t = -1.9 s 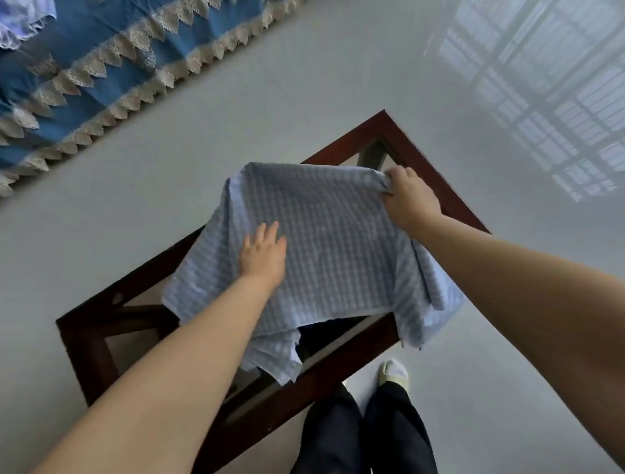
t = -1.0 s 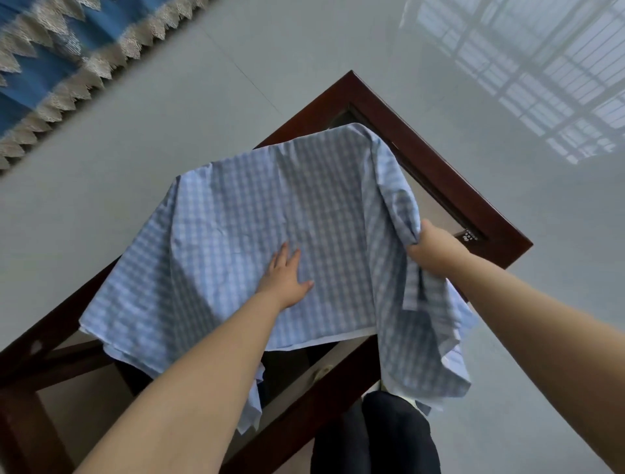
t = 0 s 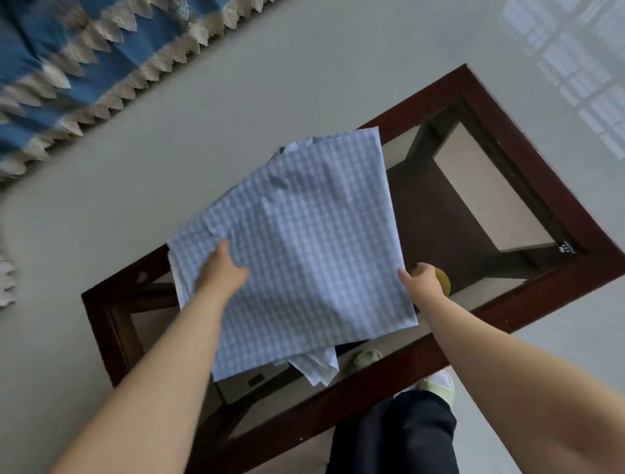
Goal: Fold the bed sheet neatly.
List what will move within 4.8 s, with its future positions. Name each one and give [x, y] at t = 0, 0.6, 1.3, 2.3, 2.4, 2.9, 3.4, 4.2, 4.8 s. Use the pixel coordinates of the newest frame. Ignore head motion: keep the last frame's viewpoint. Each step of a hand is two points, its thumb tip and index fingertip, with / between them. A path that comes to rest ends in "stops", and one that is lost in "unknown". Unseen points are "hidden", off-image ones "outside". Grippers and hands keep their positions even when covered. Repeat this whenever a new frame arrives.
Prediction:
blue checked bed sheet: [303, 249] [423, 241] [448, 237] [410, 240] [405, 238] [394, 232] [398, 242] [416, 285] [488, 274]
left hand: [244, 268]/[225, 244] [338, 248]/[321, 226] [364, 273]/[364, 275] [312, 322]/[315, 349] [303, 319]/[311, 346] [302, 341]/[291, 349] [324, 326]/[315, 338] [353, 374]/[362, 381] [418, 278]/[411, 280]
right hand: [398, 267]/[417, 265] [565, 180]/[596, 169] [498, 330]/[507, 342] [408, 342]/[413, 352] [398, 341]/[390, 349] [369, 350]/[383, 358] [360, 346]/[366, 344] [425, 441]/[426, 444] [573, 380]/[579, 375]

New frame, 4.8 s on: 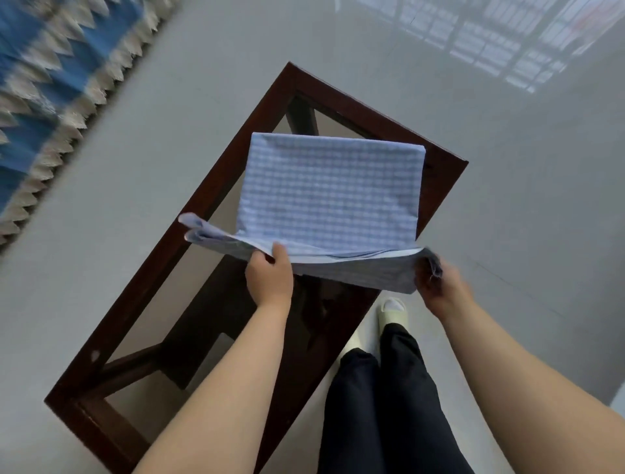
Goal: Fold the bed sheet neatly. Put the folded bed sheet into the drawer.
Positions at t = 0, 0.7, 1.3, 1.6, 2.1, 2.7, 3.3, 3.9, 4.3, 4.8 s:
blue checked bed sheet: [330, 215] [337, 187] [338, 204] [353, 267] [387, 334] outside outside outside outside outside
left hand: [276, 241]/[277, 245] [290, 206]/[264, 202] [338, 247]/[339, 249] [346, 316]/[348, 314] [369, 386]/[363, 373] outside outside outside outside outside
right hand: [427, 263]/[425, 256] [404, 176]/[432, 171] [389, 247]/[393, 251] [416, 300]/[405, 301] [489, 362]/[480, 349] outside outside outside outside outside

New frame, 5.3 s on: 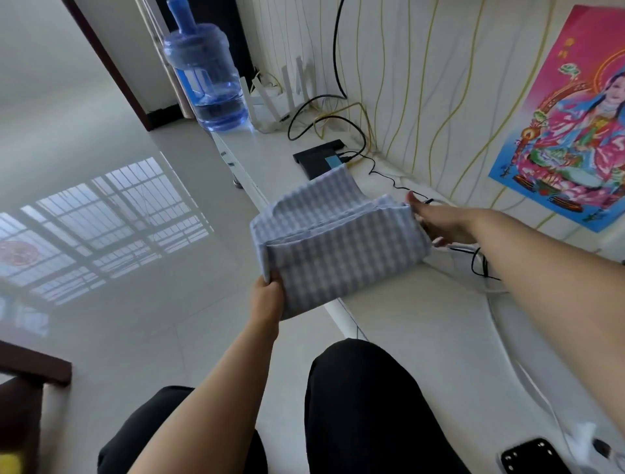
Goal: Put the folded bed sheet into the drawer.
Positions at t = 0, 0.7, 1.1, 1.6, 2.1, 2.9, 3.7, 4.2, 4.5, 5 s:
blue checked bed sheet: [337, 244] [325, 247] [319, 242] [318, 236] [318, 253] [317, 253] [262, 264] [302, 241] stops
white-fronted wooden drawer: [337, 315] [337, 315] [337, 315] [337, 315] [337, 315] [337, 315] [337, 315] [337, 315] [295, 274] [292, 283]
left hand: [275, 273]/[285, 272] [272, 280]/[281, 302] [277, 294]/[277, 291] [268, 277]/[275, 282] [280, 261]/[280, 263] [264, 240]/[278, 254] [182, 210]/[169, 214] [270, 242]/[287, 261] [264, 247]/[300, 248] [245, 252]/[267, 273]
right hand: [402, 192]/[393, 232] [387, 208]/[407, 230] [338, 248]/[346, 234] [343, 267]/[310, 270] [329, 257]/[320, 262] [317, 217]/[323, 216] [260, 253]/[266, 248] [309, 223]/[328, 214] [311, 224]/[310, 202] [313, 224]/[311, 205]

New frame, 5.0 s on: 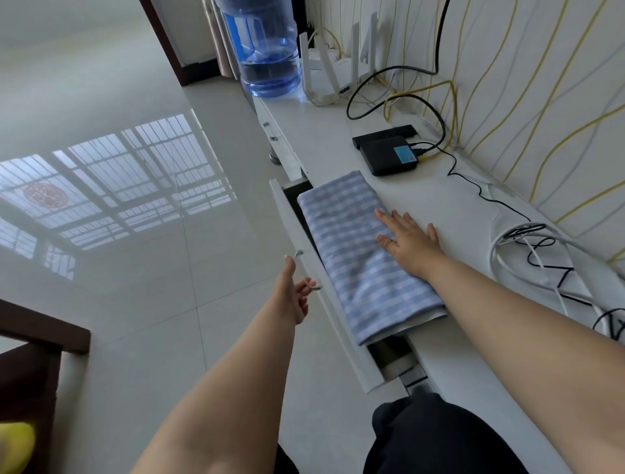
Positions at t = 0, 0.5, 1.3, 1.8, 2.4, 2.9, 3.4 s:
blue checked bed sheet: [366, 259] [362, 259] [319, 244] [322, 289] [332, 283] [351, 291] [351, 291]
white-fronted wooden drawer: [337, 293] [317, 304] [305, 303] [301, 301] [301, 299] [311, 296] [329, 291]
left hand: [290, 254]/[314, 283] [235, 266]/[245, 301] [249, 281]/[260, 310] [219, 282]/[246, 310] [219, 289]/[236, 314] [227, 268]/[250, 301] [268, 245]/[275, 283]
right hand: [379, 233]/[378, 209] [376, 235]/[410, 225] [335, 238]/[336, 227] [320, 274]/[325, 266] [358, 319]/[354, 303] [366, 251]/[357, 228] [363, 246]/[353, 228]

